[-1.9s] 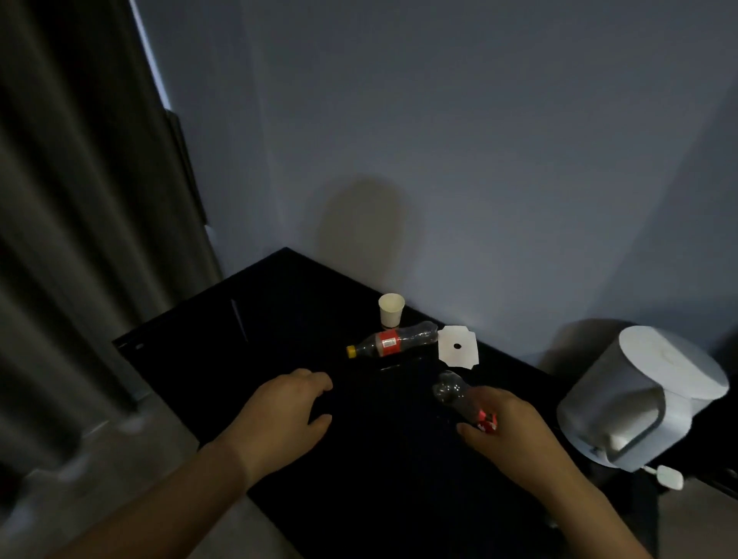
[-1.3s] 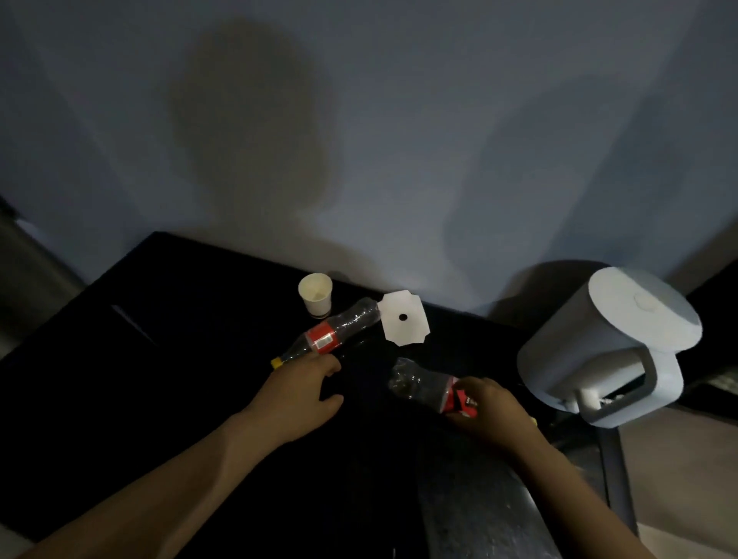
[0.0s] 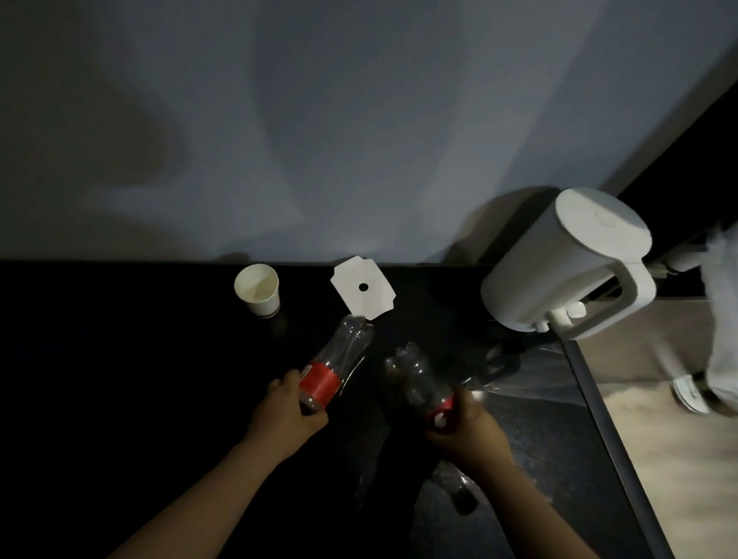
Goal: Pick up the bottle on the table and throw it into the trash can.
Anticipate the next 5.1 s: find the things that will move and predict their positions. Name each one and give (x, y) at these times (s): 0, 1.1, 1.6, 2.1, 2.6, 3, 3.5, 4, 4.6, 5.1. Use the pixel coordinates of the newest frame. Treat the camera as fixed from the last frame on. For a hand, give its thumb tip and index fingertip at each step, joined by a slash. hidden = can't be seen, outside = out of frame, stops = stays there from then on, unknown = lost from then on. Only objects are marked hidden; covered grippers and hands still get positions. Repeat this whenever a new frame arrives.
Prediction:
clear plastic bottle with red label and yellow cap: (327, 375) hidden hidden hidden hidden hidden hidden outside outside outside
clear plastic bottle with red label and yellow cap: (436, 409) hidden hidden hidden hidden hidden hidden outside outside outside

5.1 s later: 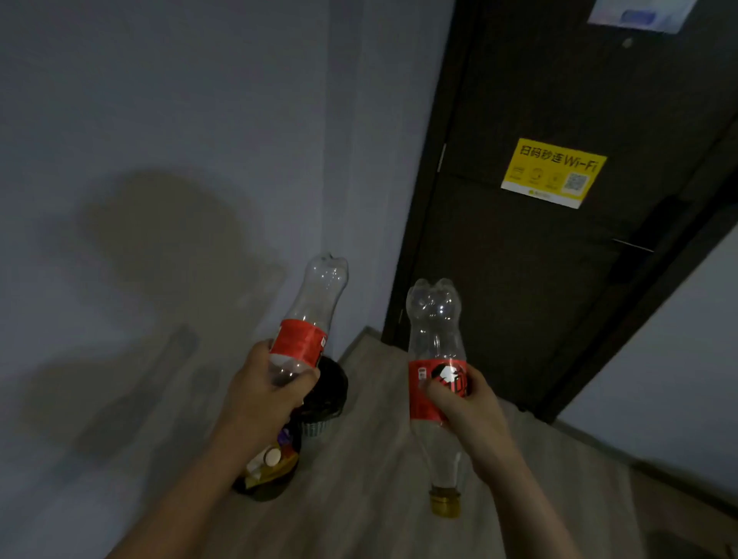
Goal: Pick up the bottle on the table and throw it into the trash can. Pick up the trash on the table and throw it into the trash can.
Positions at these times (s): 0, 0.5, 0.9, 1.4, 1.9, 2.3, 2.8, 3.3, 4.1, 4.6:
clear plastic bottle with red label and yellow cap: (302, 335) (311, 284) (311, 286) (303, 332) (298, 388) (301, 394) (307, 394) (307, 394) hidden hidden
clear plastic bottle with red label and yellow cap: (438, 390) (395, 297) (377, 281) (349, 322) (331, 371) (322, 383) (322, 383) (322, 383) hidden hidden
left hand: (318, 369)/(293, 346) (321, 304)/(306, 289) (321, 298)/(299, 286) (307, 333)/(300, 337) (300, 388)/(291, 386) (303, 396)/(292, 392) (300, 370)/(292, 370) (305, 330)/(295, 329) (160, 440)/(99, 438) unknown
right hand: (420, 380)/(442, 365) (389, 286)/(405, 288) (371, 272)/(379, 275) (345, 321)/(354, 318) (325, 368)/(335, 365) (325, 384)/(332, 376) (328, 361)/(328, 356) (330, 310)/(321, 305) (198, 363)/(150, 366) unknown

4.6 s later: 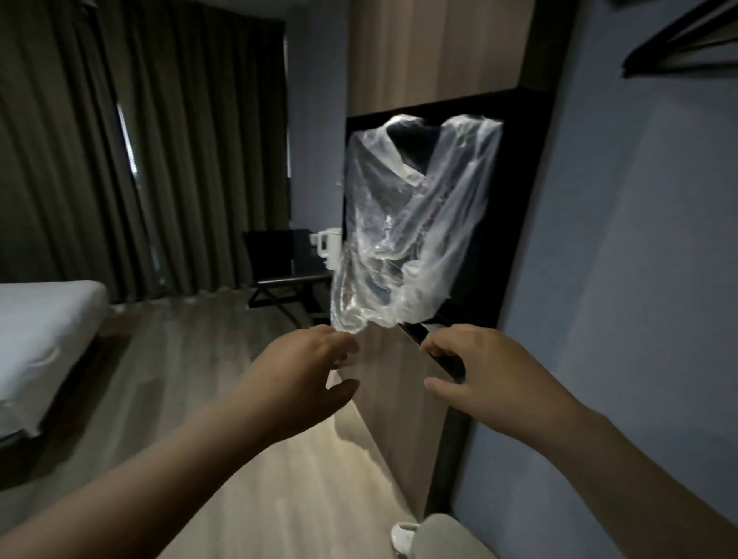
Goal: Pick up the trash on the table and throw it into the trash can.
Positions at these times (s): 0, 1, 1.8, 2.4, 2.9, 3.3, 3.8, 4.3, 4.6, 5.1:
left hand: (363, 378)/(366, 349) (253, 219)/(251, 203) (203, 197)/(204, 187) (218, 188)/(220, 181) (225, 189)/(229, 183) (243, 194)/(247, 189) (274, 199)/(278, 196) (297, 214)/(302, 212) (305, 224)/(311, 221) (310, 236)/(320, 231)
right hand: (422, 379)/(416, 348) (287, 217)/(282, 203) (224, 198)/(223, 190) (237, 193)/(237, 188) (240, 196)/(242, 192) (258, 203)/(262, 200) (288, 206)/(292, 204) (305, 221)/(313, 221) (312, 233)/(321, 234) (317, 249)/(331, 249)

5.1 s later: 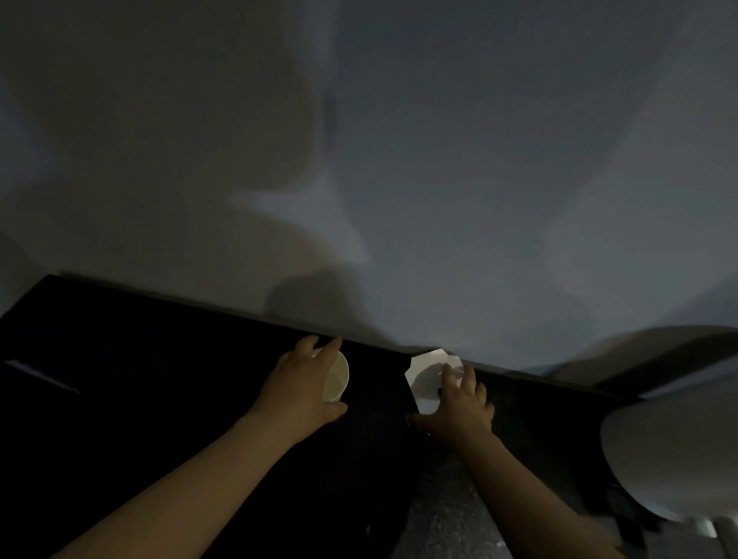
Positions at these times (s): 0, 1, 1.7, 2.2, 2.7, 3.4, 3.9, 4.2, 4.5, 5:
white paper cup: (333, 376) (673, 530) hidden hidden hidden hidden hidden hidden hidden hidden
white cardboard piece with a hole: (434, 382) outside hidden hidden hidden hidden hidden hidden hidden hidden
left hand: (350, 404)/(340, 331) outside/(714, 475) unknown
right hand: (404, 415)/(446, 361) outside unknown

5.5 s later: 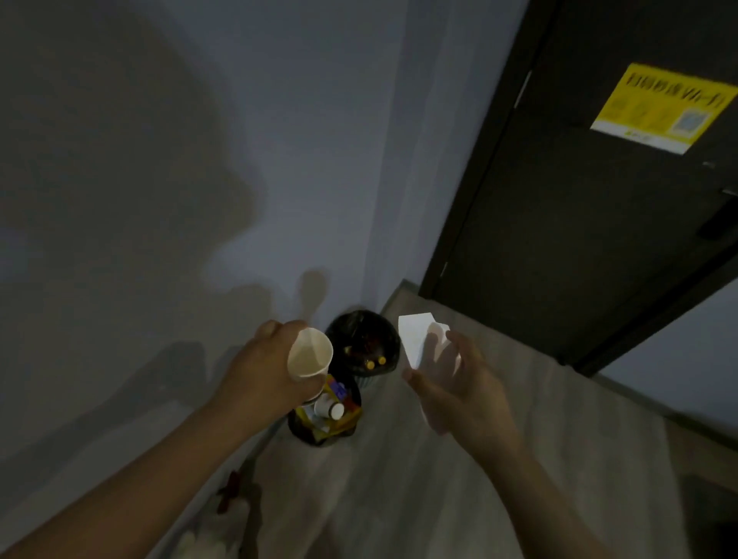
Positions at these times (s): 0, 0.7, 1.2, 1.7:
white paper cup: (309, 360) (301, 396) (307, 412) (301, 402)
white cardboard piece with a hole: (429, 360) (369, 389) (359, 408) (340, 397)
left hand: (324, 378)/(309, 323) (310, 408)/(291, 380) (312, 414)/(300, 401) (298, 418)/(293, 422)
right hand: (410, 371)/(445, 330) (356, 397)/(378, 374) (348, 417)/(365, 396) (331, 406)/(346, 384)

